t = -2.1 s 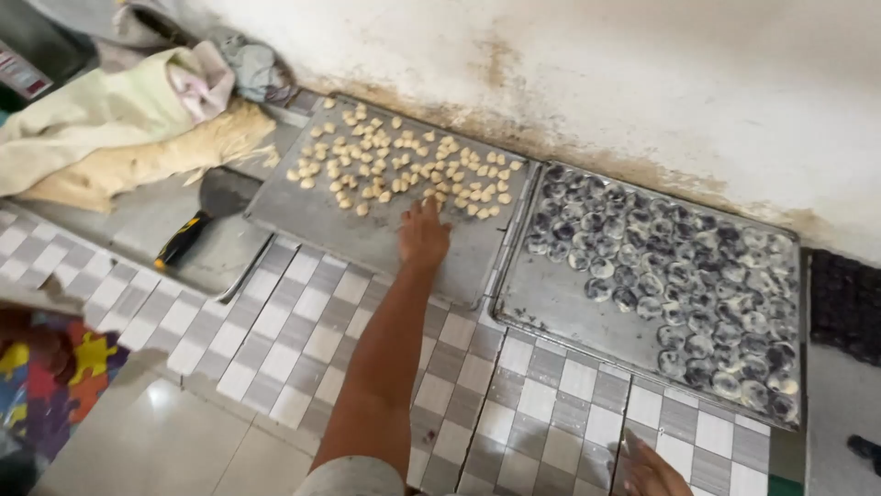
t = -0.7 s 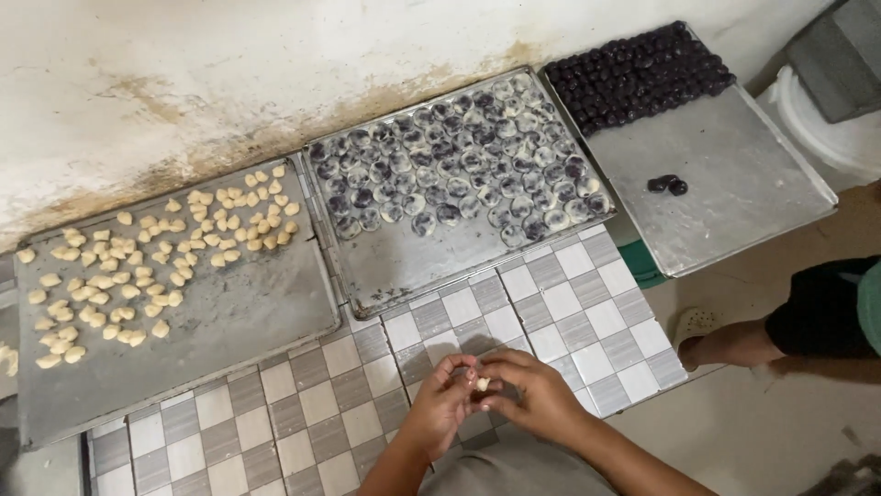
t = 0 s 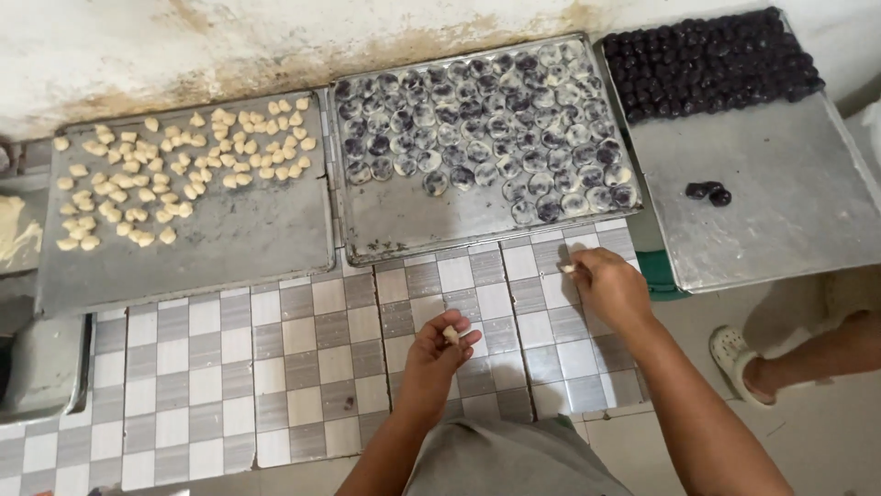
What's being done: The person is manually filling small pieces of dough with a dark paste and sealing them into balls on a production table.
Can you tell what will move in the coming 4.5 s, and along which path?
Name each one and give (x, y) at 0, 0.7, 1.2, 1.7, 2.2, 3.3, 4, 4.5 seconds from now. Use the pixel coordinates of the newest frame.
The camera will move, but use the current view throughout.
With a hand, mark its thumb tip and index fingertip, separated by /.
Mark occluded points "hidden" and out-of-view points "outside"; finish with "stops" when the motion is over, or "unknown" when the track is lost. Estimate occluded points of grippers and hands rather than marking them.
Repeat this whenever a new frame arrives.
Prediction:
small pale dough piece: (450, 335) (473, 307) (484, 304) (493, 300) stops
small pale dough piece: hidden hidden hidden hidden hidden (414, 382) (388, 350) (398, 338)
left hand: (458, 345)/(459, 319) (480, 312)/(477, 296) (455, 302)/(440, 266) (278, 231)/(264, 205) (281, 181)/(284, 169) (407, 360)/(424, 367) (380, 361)/(383, 336) (371, 311)/(343, 288)
right hand: (583, 274)/(574, 259) (515, 243)/(522, 204) (436, 268)/(441, 218) (491, 245)/(490, 205) (536, 348)/(544, 315) (418, 377)/(415, 369) (389, 290)/(389, 234) (366, 291)/(365, 238)

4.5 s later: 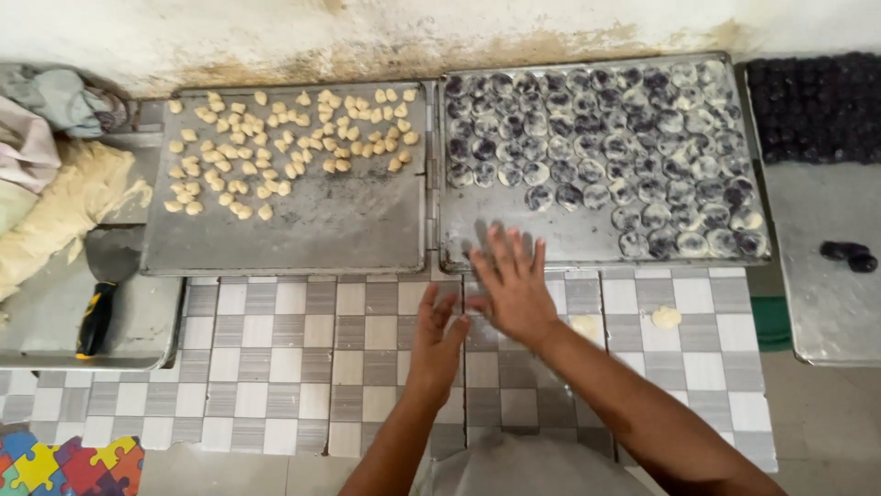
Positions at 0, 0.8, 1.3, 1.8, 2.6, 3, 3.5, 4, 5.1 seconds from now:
small pale dough piece: (482, 349) (500, 333) stops
small pale dough piece: hidden hidden (549, 392) (633, 329) stops
small pale dough piece: hidden hidden hidden (552, 391) hidden hidden (689, 357) stops
dark purple paste ball: (833, 249) (833, 249) (833, 249) (833, 249) (833, 249) (833, 249) (773, 298) (695, 362) hidden
dark purple paste ball: (854, 251) (854, 251) (854, 251) (854, 251) (854, 251) (854, 251) (725, 309) (614, 359) hidden
dark purple paste ball: (863, 263) (863, 263) (863, 263) (863, 263) (863, 263) (863, 263) (736, 323) (616, 379) (630, 328)
left hand: (466, 320)/(435, 289) (402, 161)/(396, 158) (538, 382)/(550, 372) (550, 391)/(547, 378) (681, 374)/(677, 353) (598, 384)/(584, 360) (614, 412)/(613, 397) (635, 370)/(647, 351) (702, 360)/(708, 334)
right hand: (460, 298)/(468, 243) (587, 392)/(618, 360) (550, 399)/(545, 382) (628, 330)/(618, 308) (680, 285)/(695, 247) (648, 338)/(653, 283) (857, 272)/(830, 260) (703, 379)/(694, 355) (767, 299)/(768, 268)

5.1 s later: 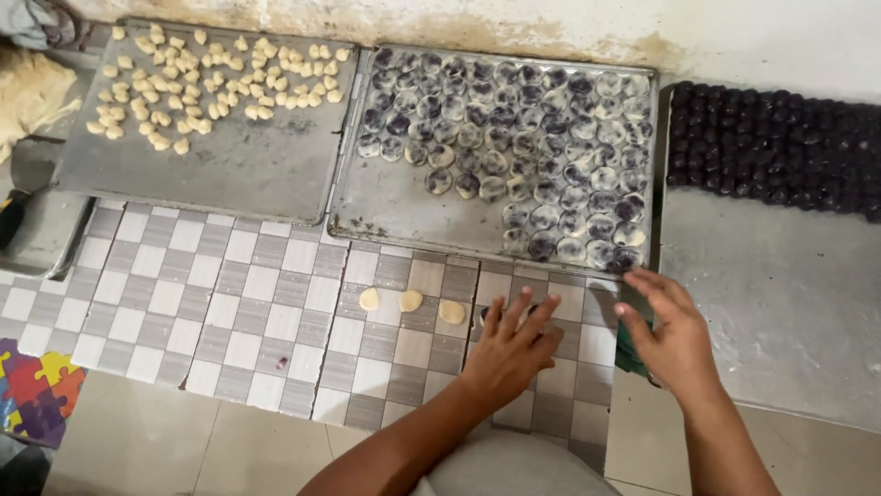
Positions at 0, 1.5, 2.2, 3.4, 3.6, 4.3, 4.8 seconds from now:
dark purple paste ball: hidden hidden hidden hidden (511, 326) (457, 318) (459, 318)
left hand: (552, 359)/(554, 332) (334, 331)/(323, 312) (325, 335)/(325, 324) (411, 344)/(396, 315) (438, 331)/(474, 315) (365, 342)/(368, 324) (368, 326)/(383, 323)
right hand: (617, 308)/(624, 277) (857, 223)/outside (837, 221)/outside (783, 210)/(788, 223) (499, 341)/(500, 318) (435, 333)/(440, 306) (378, 346)/(366, 324)

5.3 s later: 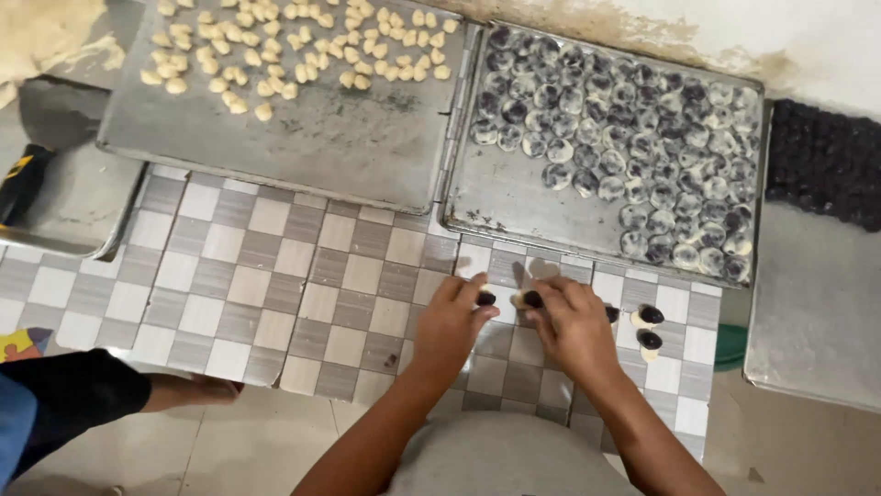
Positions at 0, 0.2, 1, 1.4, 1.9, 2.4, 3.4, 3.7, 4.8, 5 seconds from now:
small pale dough piece: hidden hidden hidden hidden hidden (565, 387) (595, 365) (603, 359) stops
dark purple paste ball: hidden (411, 310) (319, 171) (377, 230) (451, 306) (525, 383) (538, 370) (554, 367) (612, 358) (616, 358)
left hand: (497, 307)/(483, 277) (432, 308)/(428, 289) (344, 154)/(342, 176) (361, 95)/(359, 97) (529, 367)/(536, 357) (565, 397)/(555, 381) (557, 375)/(553, 332) (514, 366)/(508, 336) (588, 383)/(601, 354) (593, 389)/(604, 351)
right hand: (530, 311)/(533, 284) (602, 285)/(611, 254) (579, 268)/(585, 238) (599, 326)/(607, 300) (529, 362)/(522, 350) (580, 403)/(581, 385) (560, 321)/(580, 280) (541, 316)/(565, 279) (600, 362)/(612, 351) (608, 367)/(626, 345)

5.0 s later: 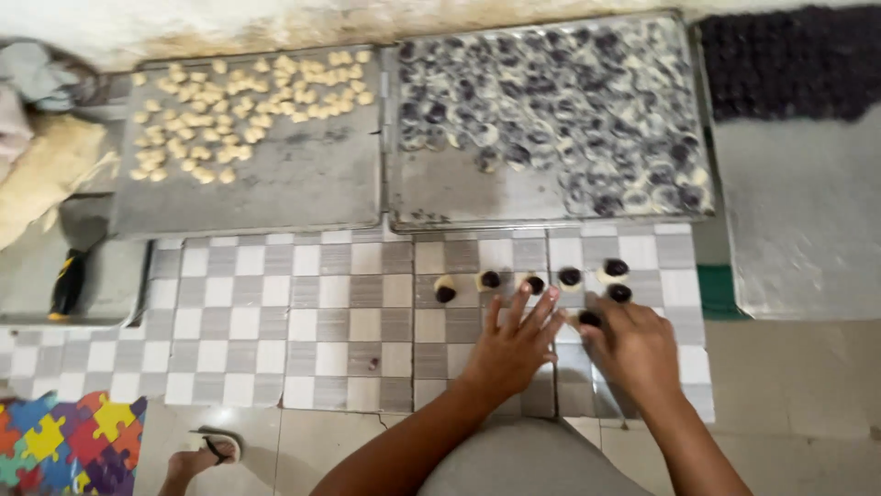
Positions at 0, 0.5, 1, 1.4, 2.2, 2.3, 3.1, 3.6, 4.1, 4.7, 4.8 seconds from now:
small pale dough piece: hidden hidden hidden (356, 298) hidden hidden (460, 334) stops
small pale dough piece: hidden hidden hidden (333, 287) (413, 348) (427, 344) (470, 334) (497, 328) stops
left hand: (563, 352)/(564, 312) (261, 195)/(226, 169) (223, 175)/(221, 169) (324, 288)/(338, 284) (407, 348)/(419, 341) (422, 347)/(435, 334) (304, 355)/(283, 318) (202, 190)/(177, 163) (214, 197)/(221, 207) (339, 332)/(360, 324) (334, 321)/(347, 320)
right hand: (581, 328)/(596, 303) (570, 345)/(577, 321) (496, 360)/(505, 334) (410, 359)/(422, 320) (451, 294)/(461, 253) (456, 290)/(474, 248) (511, 275)/(503, 243) (492, 324)/(520, 303) (368, 348)/(384, 312) (399, 340)/(402, 321) (385, 349)/(396, 315)

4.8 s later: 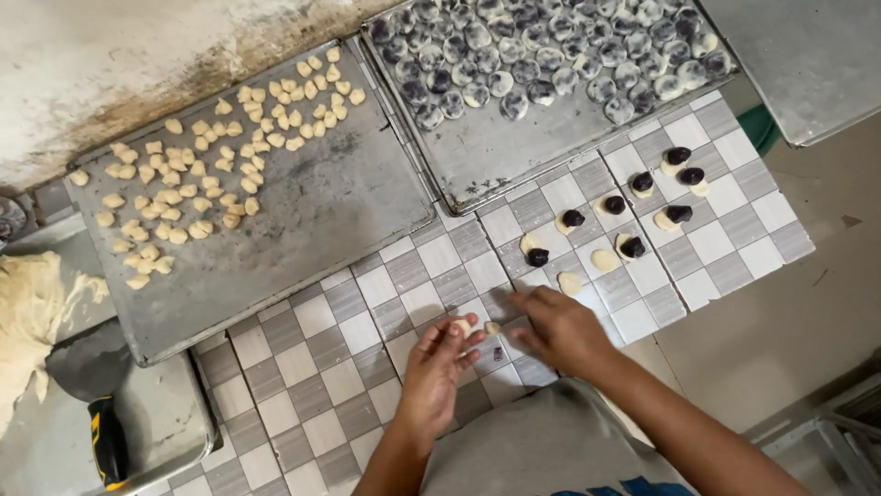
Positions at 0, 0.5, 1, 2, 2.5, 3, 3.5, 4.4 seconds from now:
small pale dough piece: (461, 328) (472, 312) (486, 280) (485, 279) (485, 279) (485, 279) hidden hidden
small pale dough piece: hidden hidden hidden hidden (393, 346) hidden hidden (476, 320)
small pale dough piece: hidden hidden hidden hidden (378, 345) (409, 349) (428, 315) (436, 299)
left hand: (458, 328)/(465, 321) (466, 321)/(470, 303) (490, 291)/(481, 270) (144, 276)/(136, 264) (381, 357)/(383, 321) (410, 352)/(406, 333) (433, 350)/(422, 297) (149, 277)/(147, 267)
right hand: (513, 333)/(506, 295) (543, 304)/(533, 291) (504, 246)/(501, 216) (476, 296)/(475, 259) (409, 396)/(402, 331) (500, 319)/(491, 310) (464, 272)/(459, 241) (447, 261)/(457, 218)

